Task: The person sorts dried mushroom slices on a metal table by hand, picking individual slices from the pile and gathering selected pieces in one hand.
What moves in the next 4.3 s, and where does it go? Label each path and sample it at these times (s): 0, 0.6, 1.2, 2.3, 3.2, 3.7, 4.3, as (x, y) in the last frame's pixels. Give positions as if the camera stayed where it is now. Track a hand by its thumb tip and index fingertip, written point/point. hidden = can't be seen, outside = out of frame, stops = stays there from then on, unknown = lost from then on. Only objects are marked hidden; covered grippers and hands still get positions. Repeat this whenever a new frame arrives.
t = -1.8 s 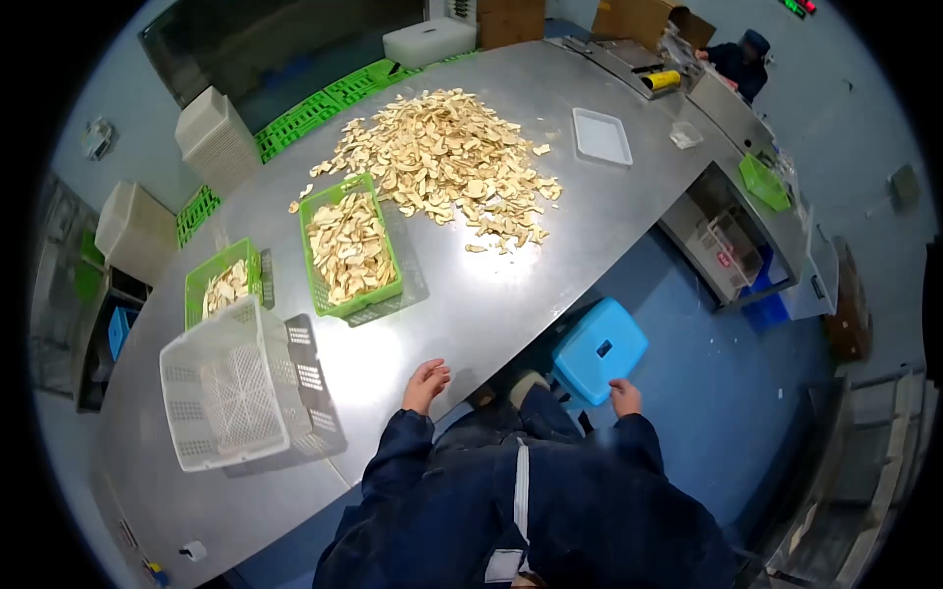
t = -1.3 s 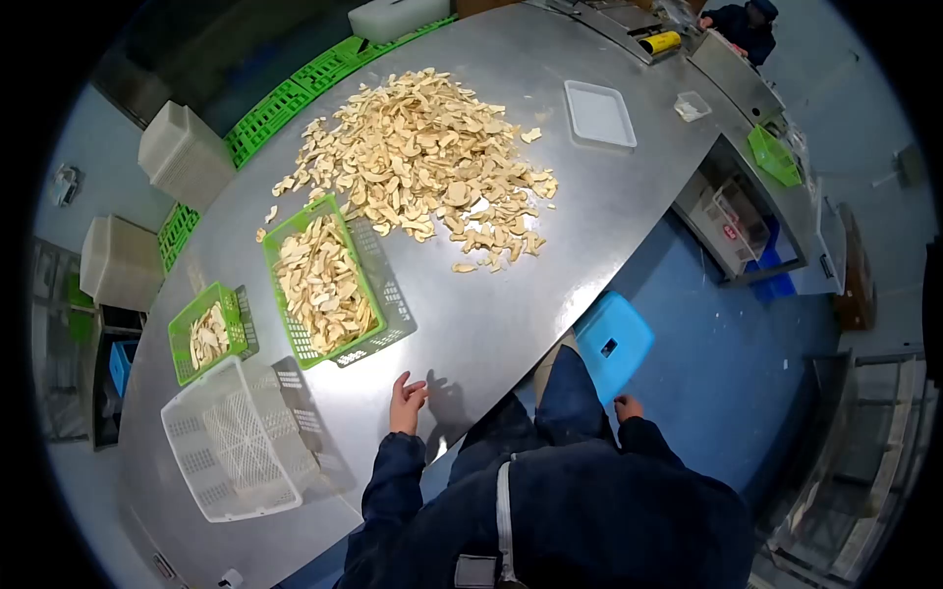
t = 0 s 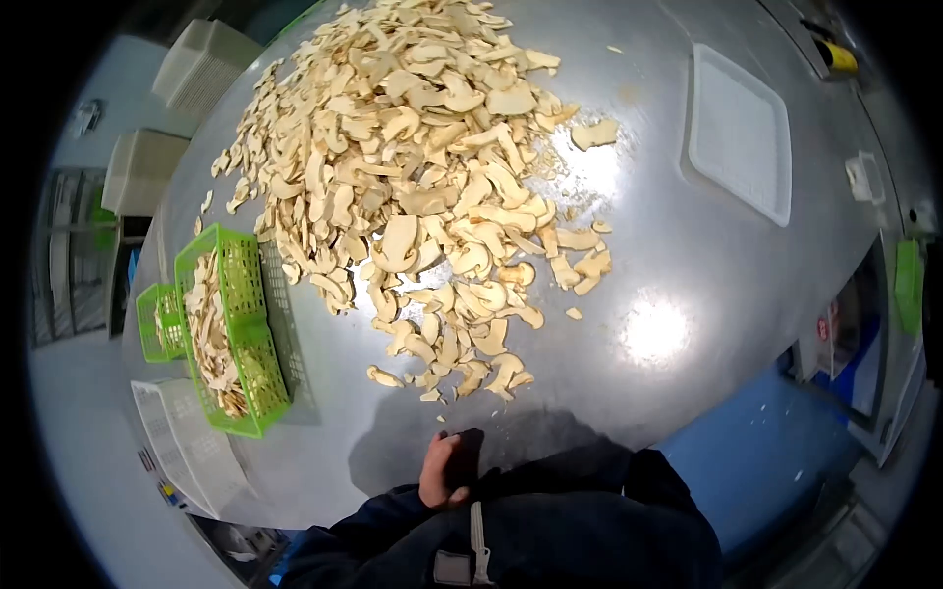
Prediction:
left hand: (469, 486)/(452, 443) (424, 467)/(382, 465) (518, 458)/(471, 439) (430, 423)/(422, 387) (423, 414)/(430, 370) (442, 394)/(472, 372) (457, 400)/(491, 381)
right hand: (596, 422)/(610, 412) (622, 412)/(629, 401) (657, 349)/(665, 344) (793, 304)/(787, 271) (466, 358)/(474, 346) (488, 327)/(489, 323) (508, 364)/(509, 352)

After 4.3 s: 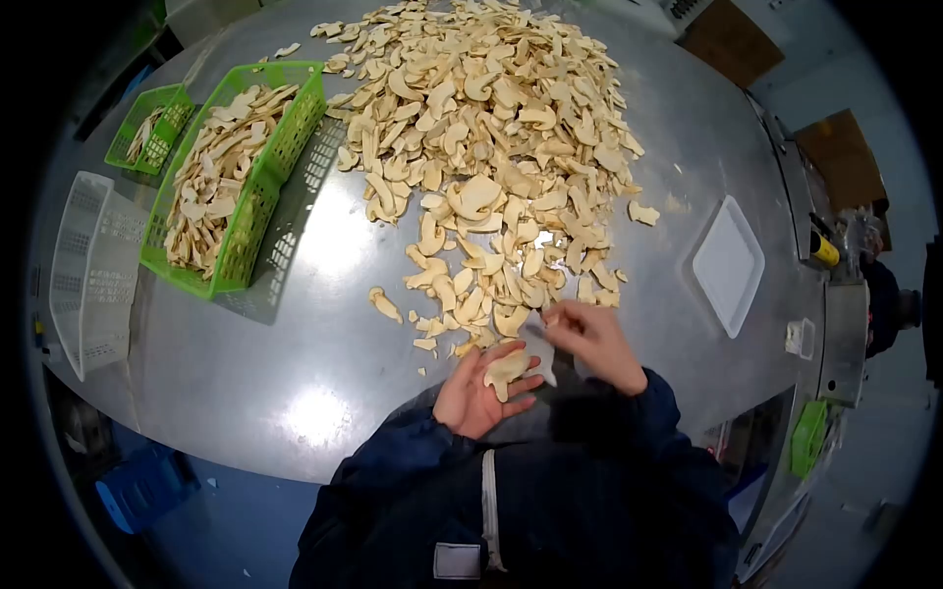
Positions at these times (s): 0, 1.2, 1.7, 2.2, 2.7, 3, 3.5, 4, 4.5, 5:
handful of dried mushroom slices: (505, 373) (466, 394) (474, 382) (475, 389) (481, 416) (450, 411) (435, 391) (438, 389) (464, 426) (459, 425)
left hand: (492, 348)/(525, 345) (470, 364)/(490, 356) (463, 351)/(486, 341) (469, 354)/(495, 349) (500, 398)/(514, 380) (444, 380)/(453, 369) (422, 373)/(429, 330) (420, 360)/(432, 329) (475, 386)/(495, 392) (466, 394)/(491, 401)
right hand: (552, 334)/(553, 326) (529, 302)/(536, 285) (525, 313)/(527, 302) (554, 317)/(544, 329) (504, 329)/(508, 328) (444, 306)/(462, 298) (454, 288)/(455, 270) (457, 322)/(454, 337) (493, 387)/(480, 377) (485, 379)/(490, 382)

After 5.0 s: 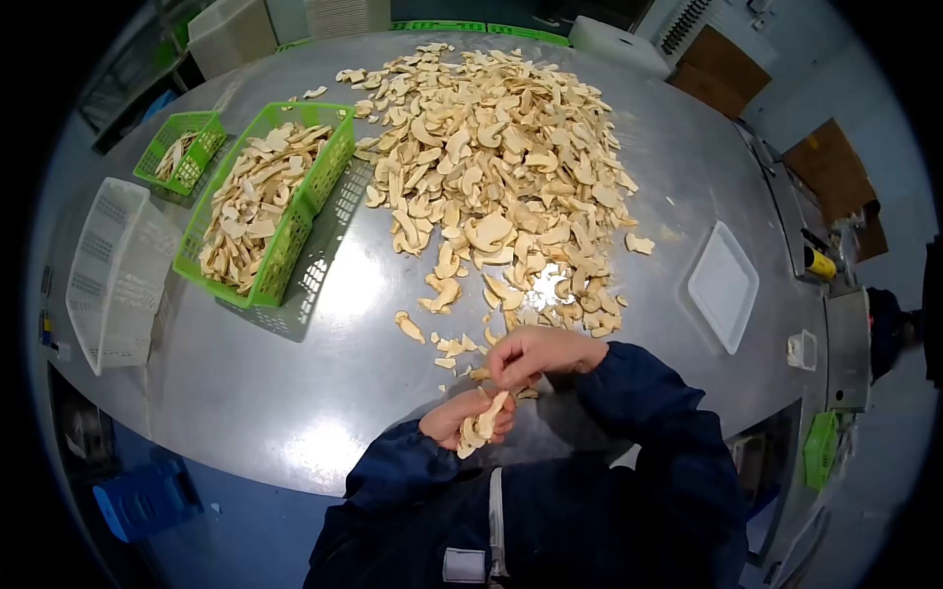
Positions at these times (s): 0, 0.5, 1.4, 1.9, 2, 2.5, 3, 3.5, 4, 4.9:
handful of dried mushroom slices: (479, 427) (464, 406) (460, 398) (468, 401) (475, 402) (487, 413) (490, 420) (482, 419) stops
left hand: (485, 398)/(507, 406) (462, 376)/(481, 367) (451, 370)/(469, 345) (462, 375)/(477, 349) (481, 383)/(488, 353) (499, 404)/(504, 370) (508, 411)/(516, 384) (494, 405)/(507, 372) (483, 395)/(499, 363) (490, 395)/(501, 365)
right hand: (502, 384)/(506, 388) (499, 267)/(507, 255) (536, 272)/(536, 259) (518, 358)/(516, 367) (507, 384)/(507, 390) (515, 385)/(513, 393) (505, 380)/(511, 390) (554, 273)/(559, 258) (623, 274)/(629, 270) (585, 308)/(582, 300)

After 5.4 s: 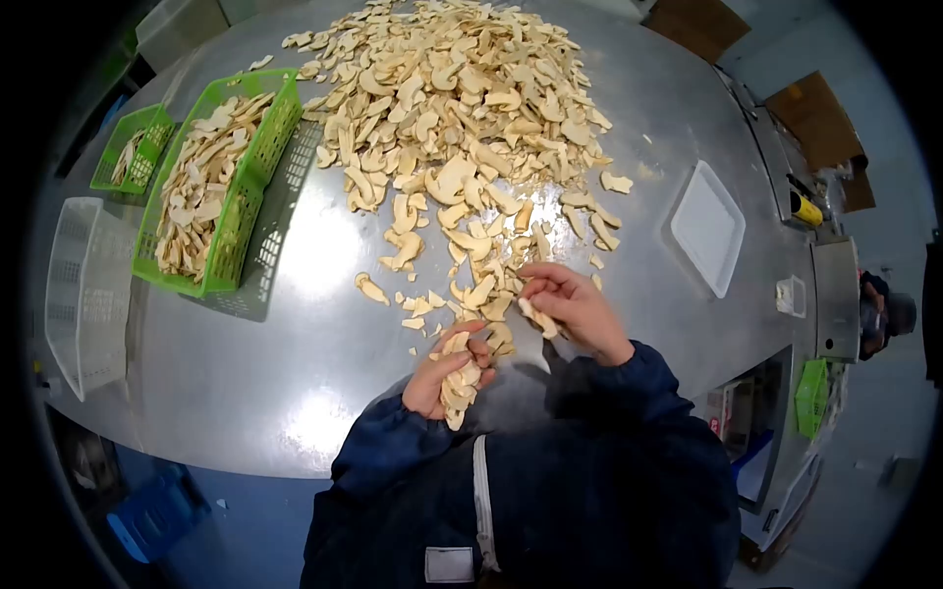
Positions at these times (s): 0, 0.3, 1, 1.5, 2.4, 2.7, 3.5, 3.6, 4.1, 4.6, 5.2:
handful of dried mushroom slices: (458, 383) (455, 383) (456, 379) (445, 387) (452, 392) (450, 392) (423, 380) (425, 381) stops
left hand: (467, 355)/(479, 324) (464, 353)/(474, 320) (456, 349)/(469, 321) (435, 346)/(452, 320) (461, 367)/(454, 326) (464, 382)/(467, 337) (401, 345)/(429, 313) (402, 343)/(428, 311) (408, 344)/(433, 314) stops
right hand: (535, 300)/(520, 274) (508, 310)/(487, 300) (519, 367)/(513, 376) (522, 315)/(521, 306) (485, 363)/(484, 355) (499, 375)/(493, 380) (547, 308)/(558, 294) (538, 321)/(549, 307) (537, 307)/(548, 296) (500, 286)/(488, 274) (514, 277)/(514, 284)

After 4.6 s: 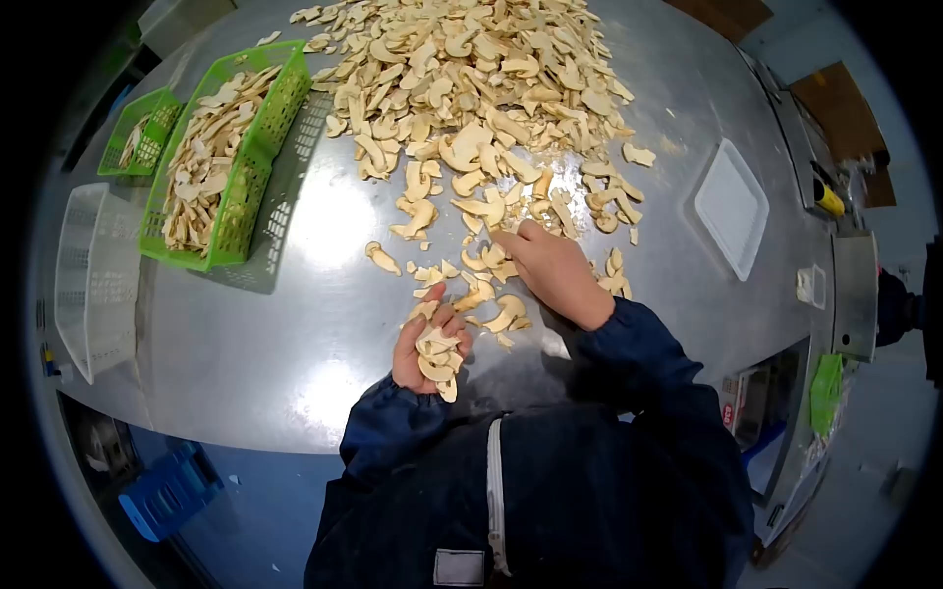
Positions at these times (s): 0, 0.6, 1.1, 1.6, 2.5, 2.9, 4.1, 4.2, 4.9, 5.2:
left hand: (416, 314)/(443, 285) (421, 313)/(445, 285) (412, 313)/(434, 281) (408, 321)/(427, 292) (406, 325)/(425, 292) (419, 325)/(429, 279) (232, 182)/(204, 151) (285, 197)/(260, 157) (408, 237)/(416, 210) (357, 234)/(368, 205)
right hand: (516, 256)/(505, 243) (532, 247)/(532, 254) (518, 288)/(526, 274) (510, 322)/(507, 296) (474, 201)/(473, 196) (473, 277)/(492, 292) (647, 226)/(648, 213) (630, 232)/(627, 217) (580, 132)/(567, 122) (612, 164)/(589, 148)

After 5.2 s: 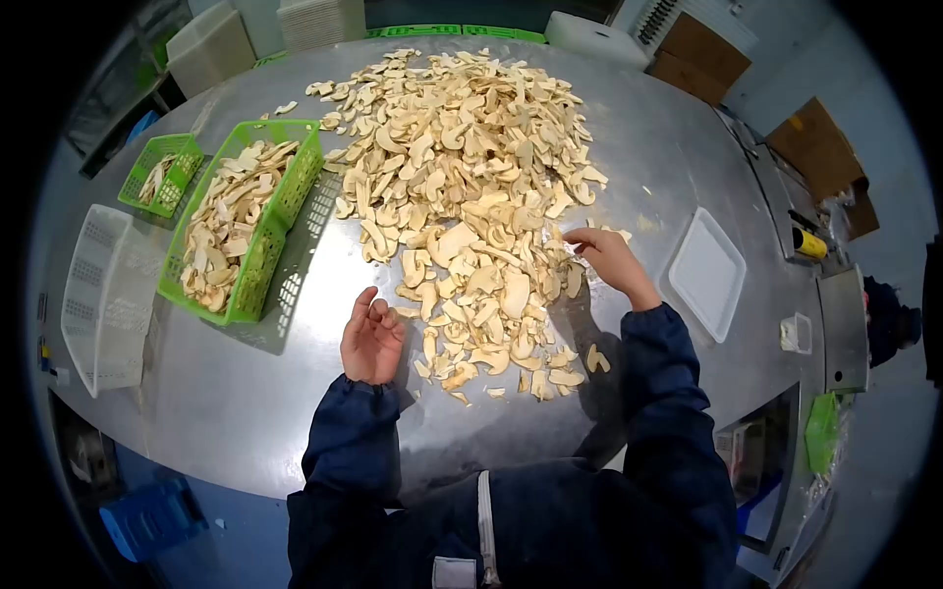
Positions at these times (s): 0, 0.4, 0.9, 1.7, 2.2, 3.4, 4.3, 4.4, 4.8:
small bunch of dried mushroom slices: hidden hidden hidden (397, 326) (389, 318) (362, 333) (374, 344) stops
left hand: (360, 312)/(371, 287) (362, 318)/(382, 292) (374, 317)/(396, 291) (399, 325)/(389, 304) (382, 321)/(373, 302) (332, 313)/(351, 291) (361, 314)/(368, 305) unknown
right hand: (585, 249)/(565, 235) (549, 230)/(534, 217) (546, 230)/(543, 224) (422, 339)/(424, 344) (415, 321)/(417, 323) (423, 320)/(425, 292) (480, 266)/(479, 251) (469, 275)/(461, 265) (446, 277)/(447, 275)

